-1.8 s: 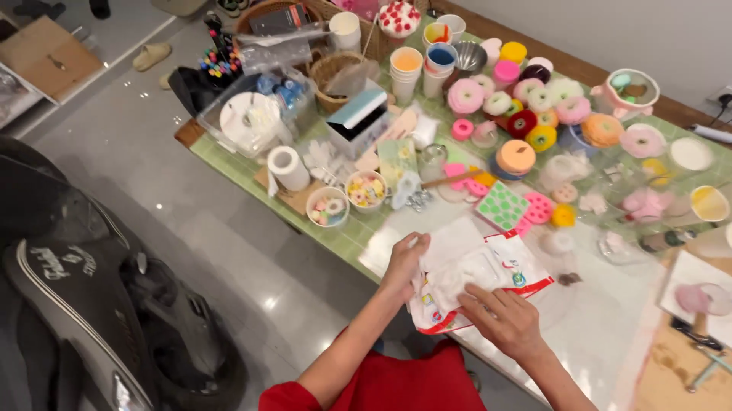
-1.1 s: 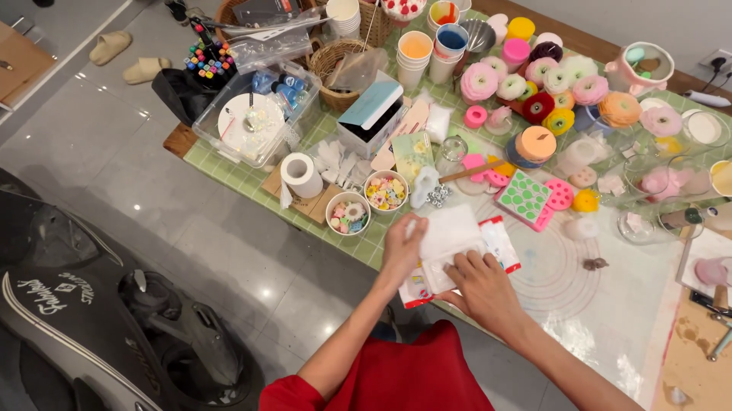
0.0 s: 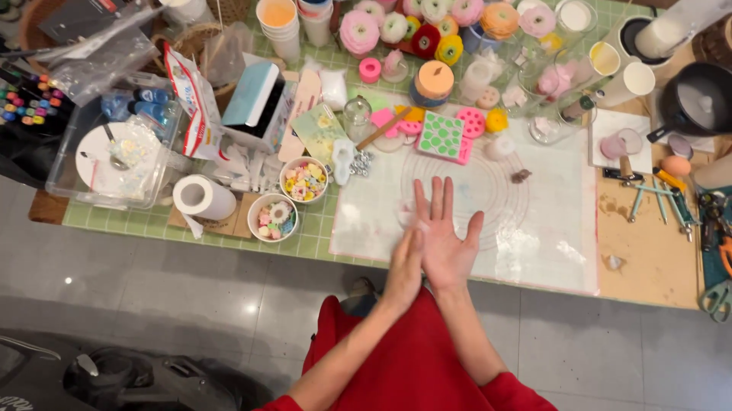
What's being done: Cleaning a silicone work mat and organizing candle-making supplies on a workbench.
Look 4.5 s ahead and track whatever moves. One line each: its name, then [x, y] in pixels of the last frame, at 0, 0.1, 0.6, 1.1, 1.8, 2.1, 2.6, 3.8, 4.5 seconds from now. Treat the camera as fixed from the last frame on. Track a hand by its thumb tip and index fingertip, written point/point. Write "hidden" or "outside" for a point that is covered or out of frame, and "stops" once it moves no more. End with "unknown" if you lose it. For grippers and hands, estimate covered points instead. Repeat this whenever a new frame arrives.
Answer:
white wet wipe: [414, 226] [406, 219] [369, 218] [342, 218] [411, 219] [440, 219] [437, 224] [451, 222] [487, 241]
left hand: [419, 230]/[414, 200] [418, 223]/[401, 193] [408, 247]/[414, 240] [342, 219]/[344, 204] [505, 273]/[514, 244] [434, 222]/[426, 208] [425, 229]/[423, 213] [435, 224]/[438, 218] [469, 246]/[472, 232]
right hand: [487, 211]/[447, 176] [489, 213]/[446, 178] [470, 213]/[427, 202] [591, 239]/[564, 214] [632, 262]/[601, 245] [647, 272]/[616, 255] [637, 274]/[607, 261] stops

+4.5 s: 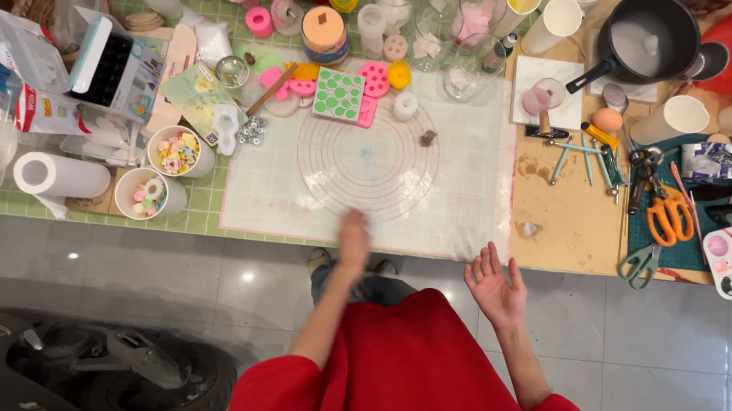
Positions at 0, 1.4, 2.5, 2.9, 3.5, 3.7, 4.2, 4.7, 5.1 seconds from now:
white wet wipe: [366, 225] [320, 182] [304, 147] [298, 152] [308, 120] [340, 133] [341, 127] [367, 191] [358, 193]
left hand: [358, 228]/[361, 215] [327, 186]/[330, 179] [298, 157]/[306, 147] [299, 151]/[299, 160] [309, 128]/[308, 113] [333, 136]/[339, 127] [334, 135]/[346, 127] [366, 184]/[371, 181] [355, 186]/[357, 179]
right hand: [512, 257]/[491, 242] [505, 244]/[474, 240] [489, 235]/[464, 227] [493, 233]/[470, 227] [482, 226]/[463, 219] [480, 224]/[460, 217] [477, 223]/[459, 214] [438, 211]/[431, 202] [375, 194]/[366, 185]

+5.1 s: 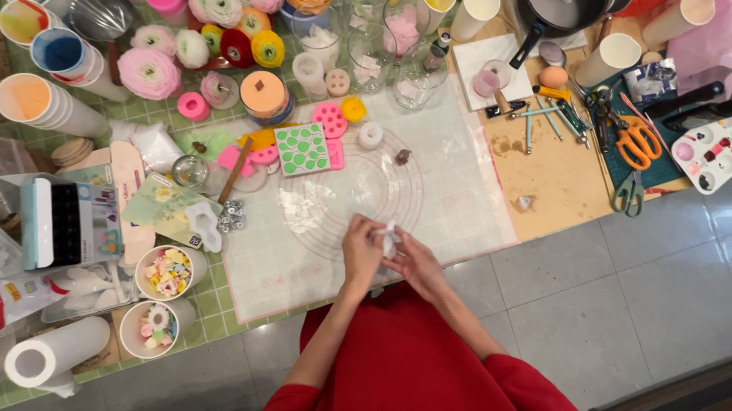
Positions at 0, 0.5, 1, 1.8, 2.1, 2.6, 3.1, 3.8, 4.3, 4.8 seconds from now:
white wet wipe: [389, 240] [406, 176] [396, 175] [389, 216] [367, 181] [337, 189] [350, 184] [348, 174] [355, 201] [354, 194]
left hand: [383, 235]/[384, 228] [301, 256]/[304, 246] [302, 241]/[305, 234] [280, 227]/[283, 218] [283, 230]/[286, 221] [276, 237]/[279, 227] [279, 239]/[282, 229] [264, 259]/[267, 249] [284, 249]/[287, 241] [284, 247]/[287, 238]
right hand: [407, 236]/[391, 229] [409, 188]/[404, 179] [397, 192]/[390, 184] [398, 213]/[388, 208] [375, 187]/[365, 182] [341, 197]/[333, 190] [350, 191]/[347, 183] [347, 177]/[346, 171] [364, 208]/[355, 201] [363, 203]/[351, 196]

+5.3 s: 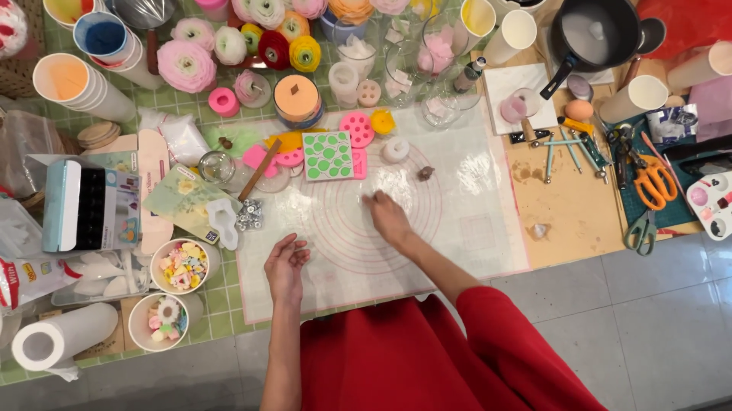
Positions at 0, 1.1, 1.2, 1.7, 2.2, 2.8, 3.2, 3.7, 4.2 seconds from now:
white wet wipe: [368, 198] [369, 202] [373, 215] [398, 209] [426, 235] [422, 220] [397, 248] [386, 240] [374, 211]
left hand: [290, 246]/[294, 236] [295, 246]/[299, 237] [294, 247]/[298, 237] [302, 246]/[306, 237] [310, 241]/[315, 232] [304, 243]/[311, 234] [309, 242]/[315, 234] [307, 242]/[312, 233] [294, 244]/[299, 236]
right hand: [378, 211]/[364, 200] [377, 214]/[368, 200] [384, 227]/[371, 209] [405, 222]/[395, 208] [427, 244]/[423, 239] [424, 228]/[420, 219] [402, 261]/[393, 245] [389, 253]/[382, 236] [381, 220]/[375, 202]

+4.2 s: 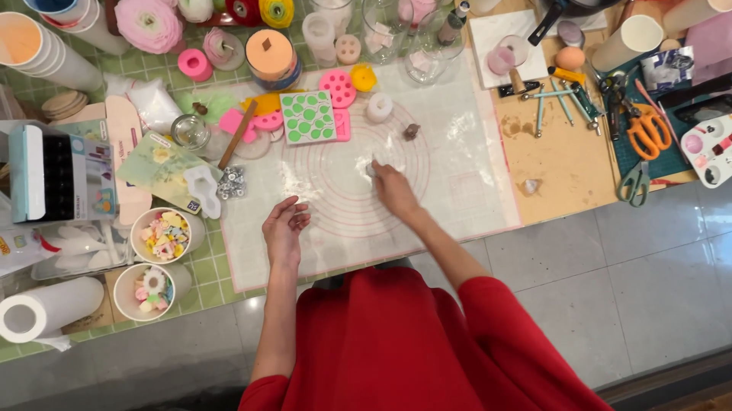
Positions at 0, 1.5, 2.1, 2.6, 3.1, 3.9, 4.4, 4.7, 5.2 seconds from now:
white wet wipe: [373, 169] [349, 156] [406, 187] [477, 238] [486, 212] [521, 195] [417, 74] [421, 134] [457, 71]
small brown figurine: [411, 131] [411, 131] [411, 131] [411, 131] [411, 131] [411, 131] [405, 92] [408, 90] [414, 87]
left hand: [292, 207]/[296, 198] [262, 209]/[265, 198] [270, 212]/[273, 203] [286, 208]/[291, 199] [333, 181]/[339, 172] [380, 149]/[384, 132] [395, 112]/[406, 94] [393, 102]/[402, 88] [421, 88]/[427, 74]
right hand: [380, 178]/[374, 160] [354, 176]/[346, 156] [412, 199]/[408, 185] [481, 241]/[473, 231] [485, 215]/[485, 209] [526, 203]/[529, 198] [417, 96]/[412, 77] [427, 148]/[419, 134] [458, 92]/[455, 71]

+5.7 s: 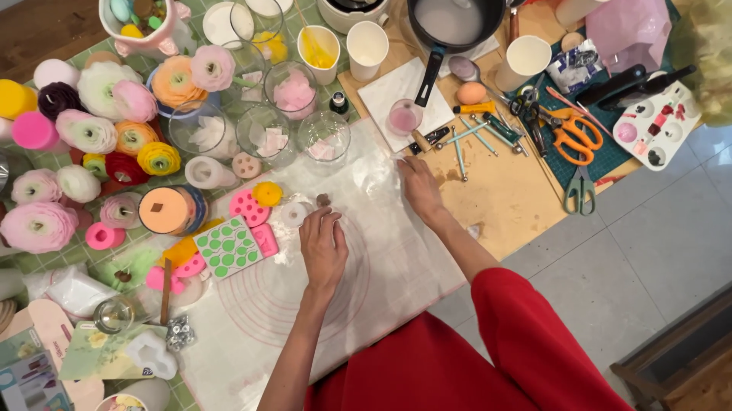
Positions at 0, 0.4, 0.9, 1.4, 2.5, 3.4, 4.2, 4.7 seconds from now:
white wet wipe: [399, 161] [443, 237] [426, 260] [427, 274] [422, 201] [397, 166] [413, 268] [345, 345]
left hand: [337, 226]/[338, 217] [339, 241]/[343, 230] [395, 274]/[402, 259] [418, 294]/[421, 286] [381, 302]/[385, 292] [384, 304]/[391, 294] [402, 284]/[398, 274] [352, 343]/[343, 335]
right hand: [412, 180]/[402, 163] [455, 254]/[443, 239] [438, 266]/[433, 250] [442, 270]/[432, 271] [442, 202]/[420, 201] [415, 167]/[395, 165] [419, 270]/[405, 260] [408, 338]/[391, 327]

